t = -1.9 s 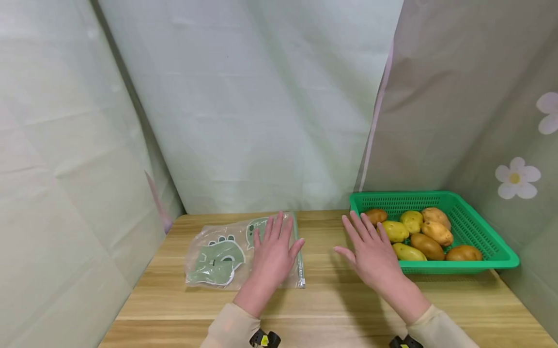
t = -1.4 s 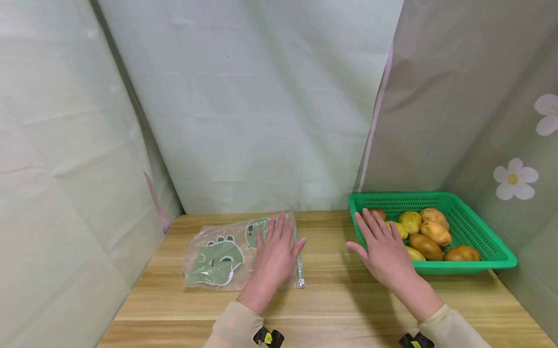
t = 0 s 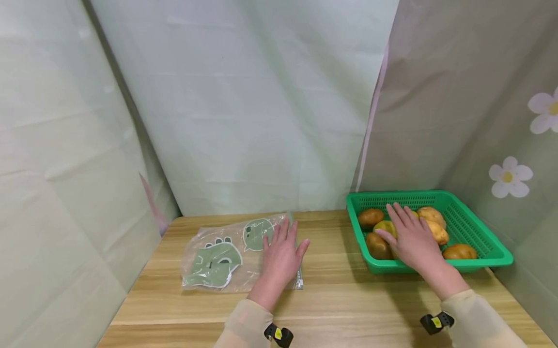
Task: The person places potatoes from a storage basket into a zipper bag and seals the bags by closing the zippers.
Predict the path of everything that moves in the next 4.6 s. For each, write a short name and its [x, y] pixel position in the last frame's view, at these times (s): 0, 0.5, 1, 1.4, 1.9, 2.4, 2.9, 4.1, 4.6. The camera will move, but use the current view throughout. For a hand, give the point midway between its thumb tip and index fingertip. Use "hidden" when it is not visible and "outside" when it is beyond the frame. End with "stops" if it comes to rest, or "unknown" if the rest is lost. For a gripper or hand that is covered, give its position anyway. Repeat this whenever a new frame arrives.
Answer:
clear zipper bag with green dinosaur print: [242, 254] [242, 254] [242, 254] [242, 254] [242, 254] [242, 254] [241, 255] [245, 240] [246, 236]
left hand: [293, 232] [290, 235] [288, 240] [287, 242] [287, 247] [285, 251] [281, 255] [271, 232] [267, 227]

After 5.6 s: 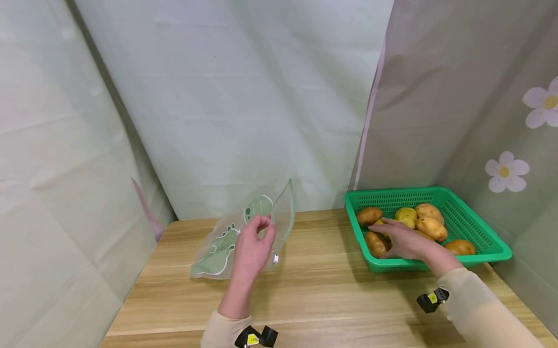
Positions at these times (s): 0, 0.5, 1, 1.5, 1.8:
plump brown potato: [377, 245] [377, 244] [377, 241] [377, 231] [375, 224]
right hand: [365, 245] [366, 245] [366, 243] [367, 230] [366, 222]

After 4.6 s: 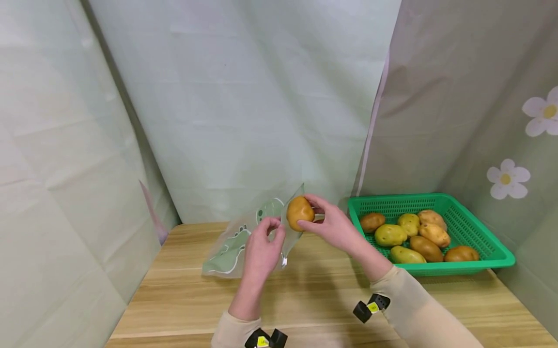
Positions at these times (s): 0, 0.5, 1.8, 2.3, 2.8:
right hand: [291, 209] [284, 215] [310, 221] [336, 212] [349, 208]

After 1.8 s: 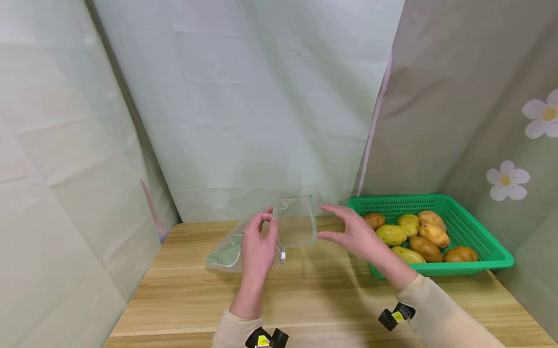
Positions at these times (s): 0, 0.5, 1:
right hand: [311, 220] [336, 212] [350, 208]

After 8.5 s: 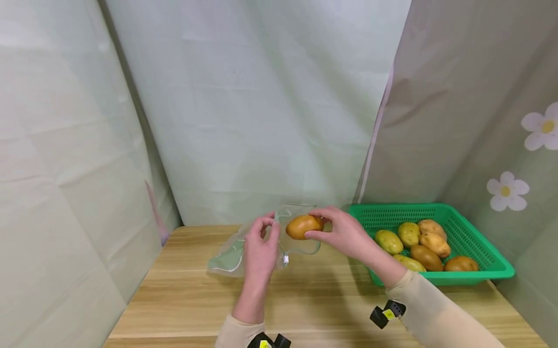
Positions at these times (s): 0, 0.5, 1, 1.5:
oblong brown potato: [304, 227] [294, 232] [278, 238] [275, 237]
right hand: [297, 225] [285, 230] [293, 230] [321, 222]

